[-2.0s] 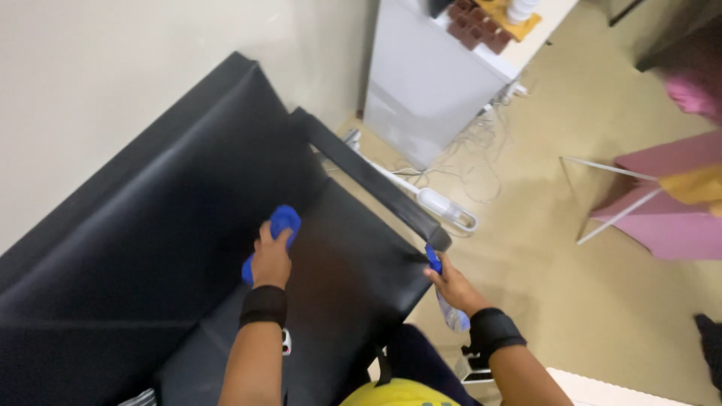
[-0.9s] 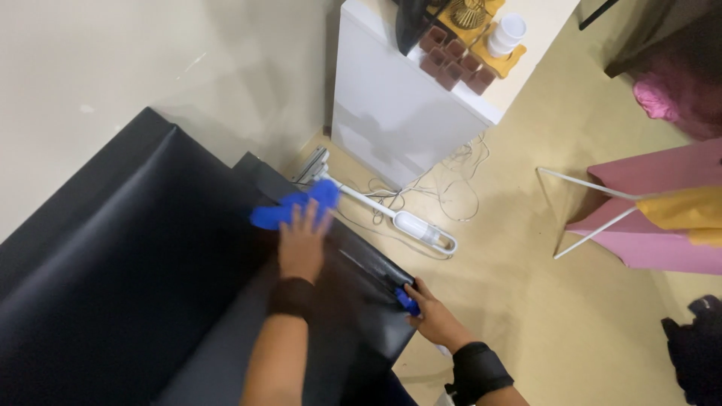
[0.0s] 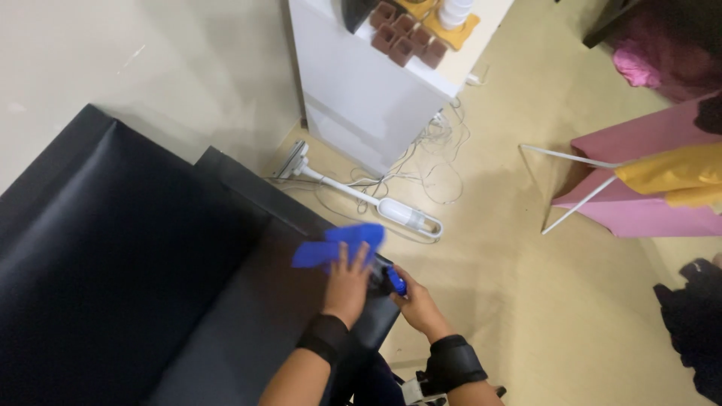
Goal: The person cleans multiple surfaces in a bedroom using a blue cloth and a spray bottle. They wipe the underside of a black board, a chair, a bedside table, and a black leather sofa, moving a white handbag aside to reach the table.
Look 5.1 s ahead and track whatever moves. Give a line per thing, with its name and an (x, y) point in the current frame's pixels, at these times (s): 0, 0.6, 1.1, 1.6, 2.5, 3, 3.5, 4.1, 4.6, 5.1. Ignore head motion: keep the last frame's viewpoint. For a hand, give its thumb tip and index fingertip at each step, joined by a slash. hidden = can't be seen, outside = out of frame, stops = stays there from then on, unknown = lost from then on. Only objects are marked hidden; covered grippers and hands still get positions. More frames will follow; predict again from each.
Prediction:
blue cloth: (342, 245) (396, 275) (383, 265) (303, 226) (216, 128) (220, 146) (253, 184) (273, 217) (277, 211) outside
clear spray bottle with blue nozzle: (407, 297) (450, 303) (440, 301) (386, 296) (367, 288) (365, 291) (369, 293) (369, 293) (370, 290) (370, 287)
left hand: (363, 270)/(369, 254) (393, 319)/(403, 302) (394, 308)/(392, 297) (323, 250)/(331, 226) (236, 153)/(233, 127) (245, 155)/(243, 137) (276, 201)/(279, 189) (279, 253)/(288, 224) (283, 235)/(300, 217) (37, 273)/outside
right hand: (393, 296)/(395, 265) (437, 295)/(450, 277) (427, 294)/(438, 276) (376, 298)/(374, 269) (358, 296)/(356, 272) (357, 300)/(354, 274) (359, 303)/(357, 276) (363, 303)/(358, 277) (364, 300)/(358, 273) (359, 292)/(356, 263)

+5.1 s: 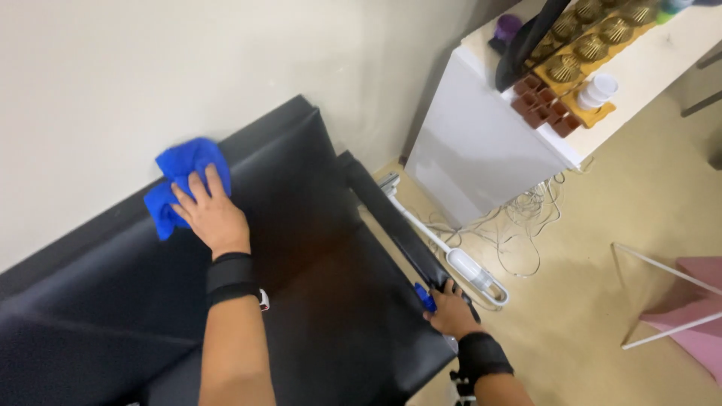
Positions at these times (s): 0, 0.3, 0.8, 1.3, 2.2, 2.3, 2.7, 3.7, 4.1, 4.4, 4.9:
blue cloth: (186, 180) (273, 130) (281, 122) (282, 122) (313, 164) (269, 132) (330, 226) (360, 280) (371, 279) (383, 278) (370, 259)
clear spray bottle with blue nozzle: (438, 316) (441, 324) (451, 324) (453, 321) (348, 287) (354, 296) (368, 325) (391, 356) (409, 377) (408, 391) (406, 387)
left hand: (220, 196)/(208, 165) (296, 163)/(305, 127) (306, 155)/(323, 118) (322, 149)/(324, 116) (318, 200)/(325, 176) (307, 175)/(315, 144) (336, 250)/(340, 242) (369, 307)/(382, 296) (368, 310)/(381, 294) (390, 308)/(399, 295) (377, 278)/(382, 260)
right hand: (426, 317)/(430, 288) (428, 322)/(431, 292) (435, 322)/(435, 294) (435, 313)/(445, 290) (335, 278)/(351, 257) (344, 284)/(359, 259) (355, 313)/(369, 288) (382, 340)/(399, 323) (402, 360)/(420, 343) (402, 374)/(422, 360) (398, 370)/(416, 355)

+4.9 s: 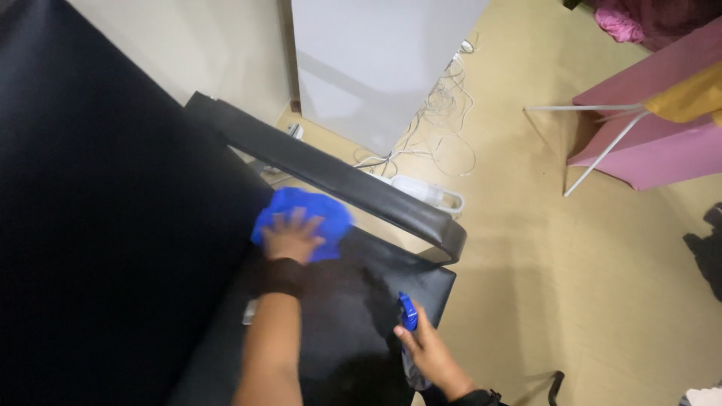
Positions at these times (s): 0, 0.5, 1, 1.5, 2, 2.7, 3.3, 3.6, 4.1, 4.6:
blue cloth: (302, 222) (416, 272) (325, 280) (379, 297) (286, 292) (286, 230) (391, 271) (434, 278) (321, 297) (345, 327)
clear spray bottle with blue nozzle: (413, 342) (441, 346) (406, 353) (408, 359) (399, 358) (383, 348) (423, 337) (458, 346) (402, 346) (394, 364)
left hand: (322, 240)/(318, 216) (431, 308)/(441, 289) (323, 309)/(342, 298) (378, 342)/(395, 334) (287, 334)/(309, 316) (298, 248)/(304, 223) (386, 307)/(408, 309) (432, 313)/(439, 303) (304, 333)/(333, 326) (325, 367)/(344, 374)
right hand: (396, 329)/(407, 300) (429, 330)/(444, 300) (390, 341)/(399, 307) (391, 345)/(403, 312) (381, 348)/(391, 314) (367, 342)/(372, 311) (409, 327)/(420, 298) (444, 333)/(455, 309) (385, 339)/(396, 304) (372, 353)/(384, 318)

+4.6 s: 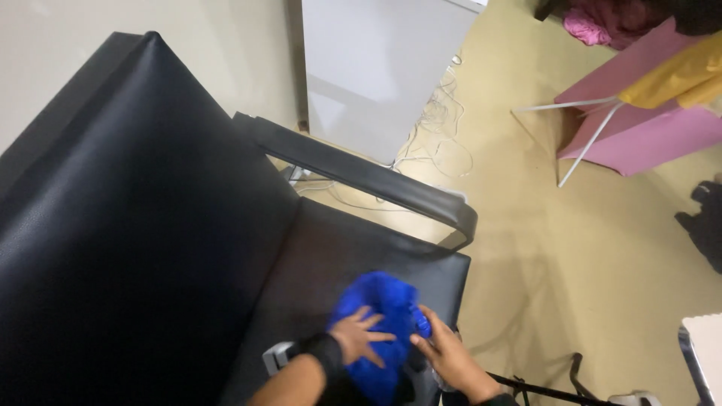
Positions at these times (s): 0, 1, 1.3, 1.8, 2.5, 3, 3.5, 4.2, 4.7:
blue cloth: (378, 325) (261, 341) (69, 353) outside outside outside (54, 219) outside outside
clear spray bottle with blue nozzle: (432, 346) (345, 342) (266, 342) (295, 361) (170, 395) (198, 364) (262, 312) (165, 387) outside
left hand: (364, 363)/(382, 369) (250, 363)/(264, 344) (111, 395)/(109, 363) (24, 300)/outside outside outside (136, 240)/(60, 175) outside outside
right hand: (412, 337)/(418, 307) (325, 345)/(329, 305) (247, 353)/(238, 307) (260, 371)/(251, 303) outside/(106, 346) (138, 378)/(135, 303) (219, 318)/(220, 258) outside/(97, 331) outside/(71, 379)

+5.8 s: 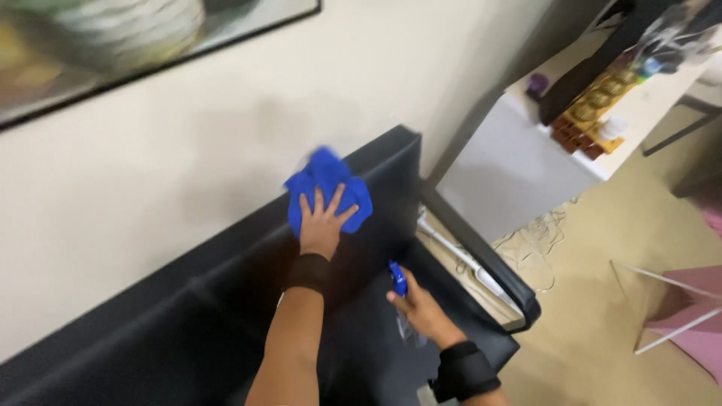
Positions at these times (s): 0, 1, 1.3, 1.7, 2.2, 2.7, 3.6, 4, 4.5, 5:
blue cloth: (327, 192) (235, 258) (331, 211) (267, 295) (302, 281) (263, 327) (253, 349) (353, 260) (290, 309) (325, 282)
clear spray bottle with blue nozzle: (405, 304) (361, 325) (398, 329) (395, 330) (395, 332) (384, 340) (403, 340) (412, 355) (363, 349) (353, 387)
left hand: (335, 224)/(355, 204) (258, 275)/(264, 240) (344, 239)/(350, 222) (269, 323)/(283, 296) (311, 301)/(311, 283) (266, 352)/(269, 333) (260, 368)/(262, 351) (352, 277)/(353, 263) (286, 335)/(292, 320) (323, 303)/(327, 289)
right hand: (390, 296)/(396, 269) (343, 318)/(346, 287) (382, 320)/(390, 293) (379, 323)/(385, 297) (378, 324)/(385, 296) (367, 334)/(373, 310) (388, 332)/(398, 314) (397, 345)/(408, 324) (351, 343)/(363, 318) (342, 382)/(358, 355)

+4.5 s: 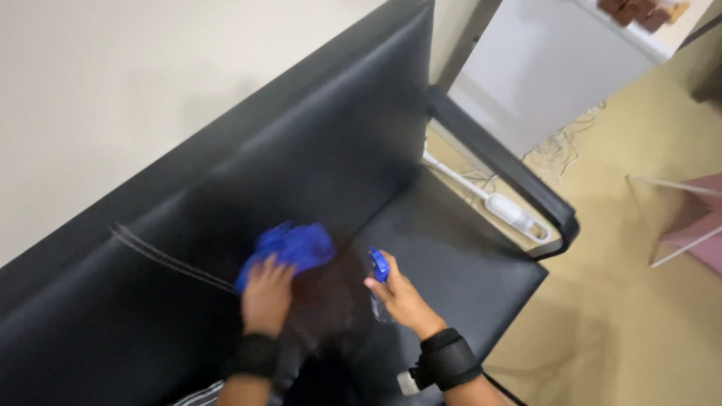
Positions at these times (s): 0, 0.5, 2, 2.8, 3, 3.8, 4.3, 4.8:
blue cloth: (287, 253) (325, 216) (323, 243) (311, 283) (342, 276) (362, 263) (317, 301) (362, 299)
clear spray bottle with blue nozzle: (381, 286) (375, 330) (384, 317) (386, 336) (382, 343) (403, 349) (394, 362) (404, 368)
left hand: (286, 282)/(290, 264) (325, 242)/(328, 225) (317, 267)/(320, 250) (312, 302)/(322, 295) (332, 298)/(355, 283) (360, 273)/(358, 256) (297, 324)/(314, 298) (332, 321)/(365, 301)
right hand: (367, 282)/(377, 251) (361, 327)/(377, 294) (373, 307)/(391, 277) (374, 327)/(389, 297) (371, 336)/(386, 306) (390, 344)/(402, 316) (381, 357)/(393, 328) (391, 363)/(404, 336)

